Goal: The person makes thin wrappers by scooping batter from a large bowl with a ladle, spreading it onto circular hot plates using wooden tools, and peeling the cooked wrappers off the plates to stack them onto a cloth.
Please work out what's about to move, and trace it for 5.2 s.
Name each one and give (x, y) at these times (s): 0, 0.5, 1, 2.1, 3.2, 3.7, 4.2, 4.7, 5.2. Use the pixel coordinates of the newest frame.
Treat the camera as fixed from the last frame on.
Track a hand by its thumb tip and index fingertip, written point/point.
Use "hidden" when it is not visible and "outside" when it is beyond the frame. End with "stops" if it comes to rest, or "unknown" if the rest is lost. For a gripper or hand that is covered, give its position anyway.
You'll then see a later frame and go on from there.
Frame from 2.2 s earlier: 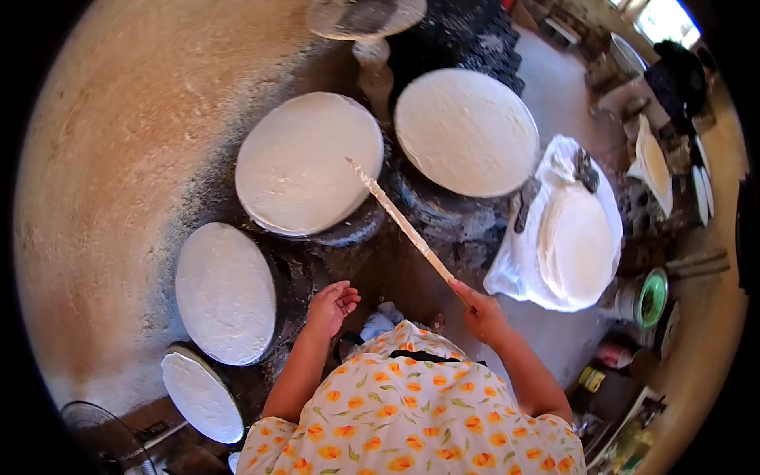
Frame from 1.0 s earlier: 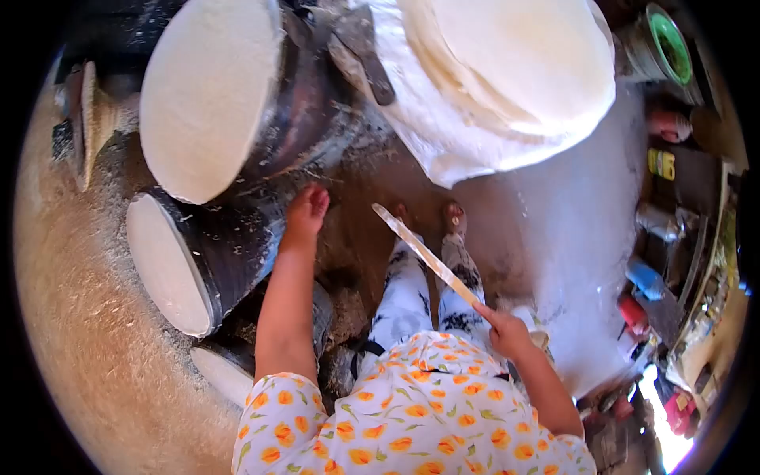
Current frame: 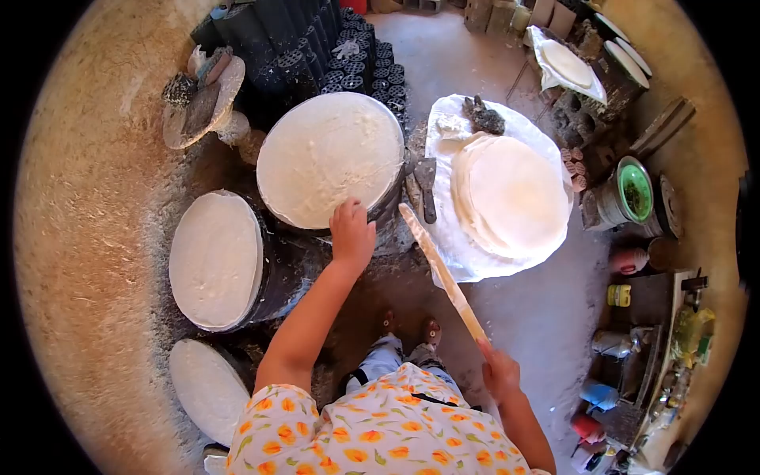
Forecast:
long flat wooden spreader stick: (448, 280) (432, 272) (416, 269) (562, 254) (402, 237) (256, 305) (236, 449) outside outside
thin round cooked wrapper: (330, 160) (330, 160) (328, 153) (482, 151) (514, 191) stops
left hand: (372, 225)/(366, 210) (341, 256)/(336, 244) (327, 211)/(326, 208) (481, 93)/(482, 90) (383, 398)/(375, 392) (442, 471)/(444, 470) outside outside outside
right hand: (488, 363)/(479, 342) (476, 341)/(470, 324) (481, 344)/(463, 325) (545, 326)/(557, 303) (490, 279)/(467, 268) (297, 310)/(304, 294) (280, 432)/(254, 440) outside outside

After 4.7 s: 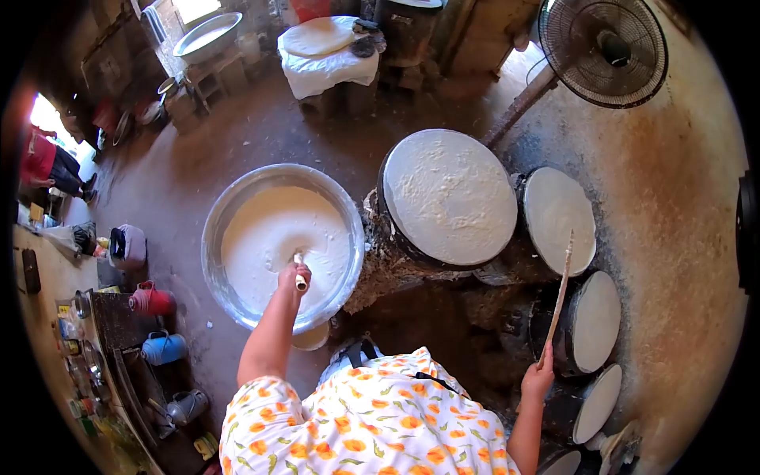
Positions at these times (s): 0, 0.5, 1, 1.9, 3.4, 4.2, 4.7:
long flat wooden spreader stick: (557, 309) (542, 294) (531, 278) (562, 344) outside outside outside
metal ladle with wooden handle: (299, 264) (267, 232) (181, 251) (605, 318) outside outside outside
left hand: (297, 263)/(298, 265) (260, 256)/(273, 251) (189, 309)/(205, 286) (555, 329)/(549, 337) outside (596, 470)/(591, 472) (592, 465)/(589, 467)
right hand: (539, 366)/(551, 341) (527, 357)/(536, 335) (524, 344)/(530, 321) (520, 419)/(539, 405) outside outside outside

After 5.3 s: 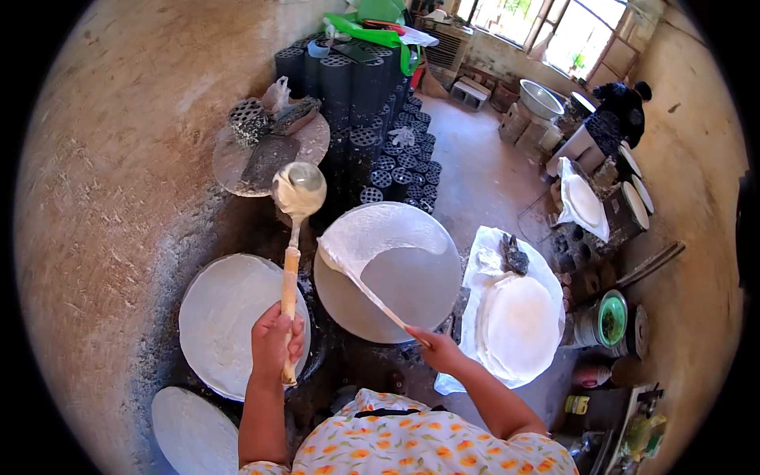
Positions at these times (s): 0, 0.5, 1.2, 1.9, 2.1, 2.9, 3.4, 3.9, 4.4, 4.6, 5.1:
long flat wooden spreader stick: (368, 293) (382, 296) (375, 292) (416, 274) (411, 327) (388, 343) (443, 338) (445, 332) (455, 303) (446, 251) (428, 285)
metal ladle with wooden handle: (292, 261) (280, 283) (302, 305) (326, 342) (322, 355) (280, 388) (291, 384) (315, 363) (331, 350) (349, 347) (340, 345)
left hand: (288, 314)/(298, 303) (285, 336)/(295, 337) (312, 358)/(315, 344) (341, 391)/(346, 383) (329, 409)/(343, 388) (286, 435)/(293, 424) (295, 427)/(300, 432) (319, 412)/(324, 417) (337, 402)/(342, 408) (353, 400)/(358, 403) (339, 403)/(345, 385)
right hand: (428, 341)/(410, 319) (449, 332)/(428, 315) (454, 316)/(430, 304) (473, 319)/(453, 304) (482, 346)/(460, 336) (425, 404)/(415, 387) (458, 403)/(454, 383) (471, 390)/(463, 373) (487, 356)/(478, 341) (471, 308)/(464, 294) (474, 339)/(463, 318)

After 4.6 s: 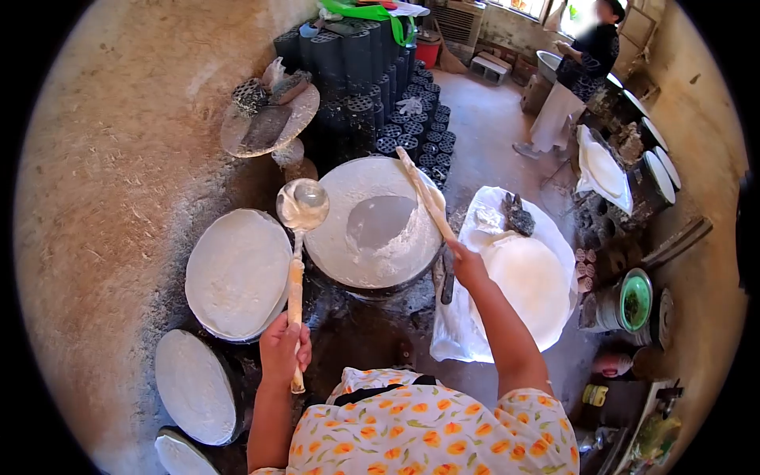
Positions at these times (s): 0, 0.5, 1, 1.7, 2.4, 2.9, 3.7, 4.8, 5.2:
long flat wooden spreader stick: (429, 199) (407, 232) (426, 234) (373, 269) (412, 208) (382, 224) (322, 255) (325, 266) (245, 334)
metal ladle with wooden handle: (297, 270) (290, 265) (307, 272) (293, 288) (274, 304) (281, 285) (261, 310) (137, 407) hidden
left hand: (297, 324)/(301, 328) (279, 322)/(291, 308) (303, 324)/(310, 328) (293, 333)/(297, 342) (280, 350)/(285, 358) (289, 324)/(291, 330) (272, 346)/(280, 339) (164, 450)/(163, 429) unknown
right hand: (458, 262)/(449, 245) (457, 294)/(445, 269) (451, 289)/(441, 265) (421, 325)/(405, 302) (441, 273)/(432, 251) (426, 288)/(412, 262) (400, 343)/(380, 314) (394, 322)/(372, 301) (314, 353)/(284, 342)

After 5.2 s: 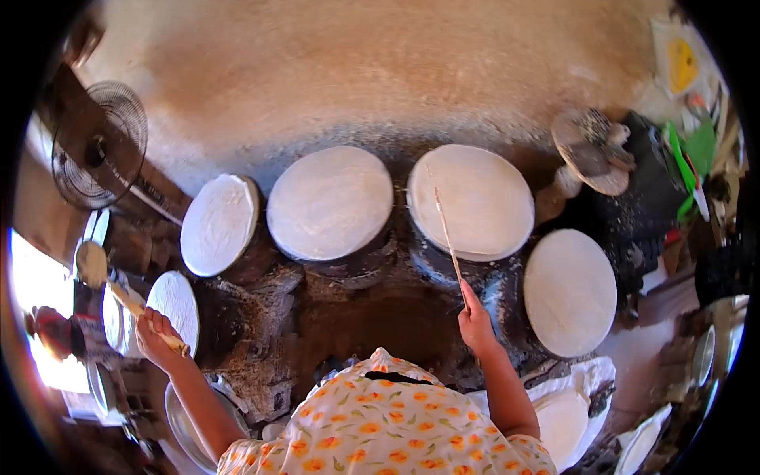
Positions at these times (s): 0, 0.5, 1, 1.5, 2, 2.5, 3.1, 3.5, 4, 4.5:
long flat wooden spreader stick: (449, 241) (336, 201) (352, 215) (420, 215) (553, 110) (691, 363) outside (569, 436) (616, 309) (214, 346)
metal ladle with wooden handle: (125, 297) (173, 414) (219, 414) (219, 415) (219, 415) (219, 415) (219, 415) (219, 415) (219, 415) (213, 416)
thin round cooked wrapper: (471, 202) (471, 202) (471, 202) (471, 197) (518, 147) (592, 357) (545, 445) (549, 435) stops
left hand: (141, 315)/(145, 306) (177, 411)/(180, 408) (233, 402)/(233, 398) (241, 390)/(241, 386) (249, 366)/(250, 364) (302, 330)/(304, 329) (342, 326)/(343, 325) (319, 362)/(320, 363) (284, 417)/(287, 417) (219, 414)/(229, 406)
right hand: (466, 311)/(465, 282) (373, 255)/(359, 229) (393, 281)/(392, 260) (467, 261)/(461, 241) (548, 204)/(545, 174) (634, 396)/(650, 374) outside (534, 474)/(533, 474) (567, 356)/(576, 340) (262, 375)/(239, 366)

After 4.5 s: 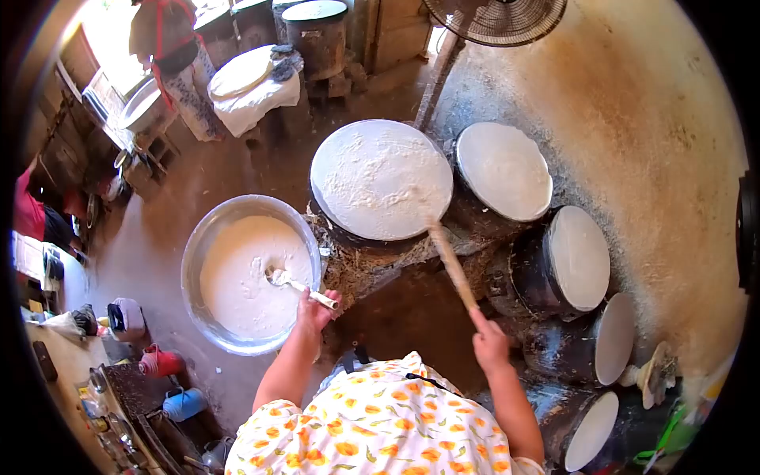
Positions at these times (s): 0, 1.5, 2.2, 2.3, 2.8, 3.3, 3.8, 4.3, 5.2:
long flat wooden spreader stick: (452, 264) (428, 255) (395, 253) (394, 251) (573, 275) (627, 359) (608, 380) (607, 380) (615, 364)
metal ladle with wooden handle: (303, 289) (165, 278) (217, 305) (236, 278) (608, 265) (662, 335) (644, 340) (674, 324) (669, 303)
left hand: (303, 289)/(323, 292) (171, 313)/(184, 290) (229, 331)/(232, 331) (244, 311)/(246, 315) (563, 284)/(566, 288) (639, 340)/(639, 343) (625, 332)/(632, 331) (657, 323)/(660, 322) (649, 300)/(648, 305)
right hand: (483, 335)/(477, 311) (469, 331)/(461, 308) (448, 332)/(435, 311) (450, 337)/(438, 315) (553, 353)/(569, 333) (589, 400)/(608, 386) (572, 406)/(588, 400) (572, 404)/(586, 398) (591, 381)/(604, 374)

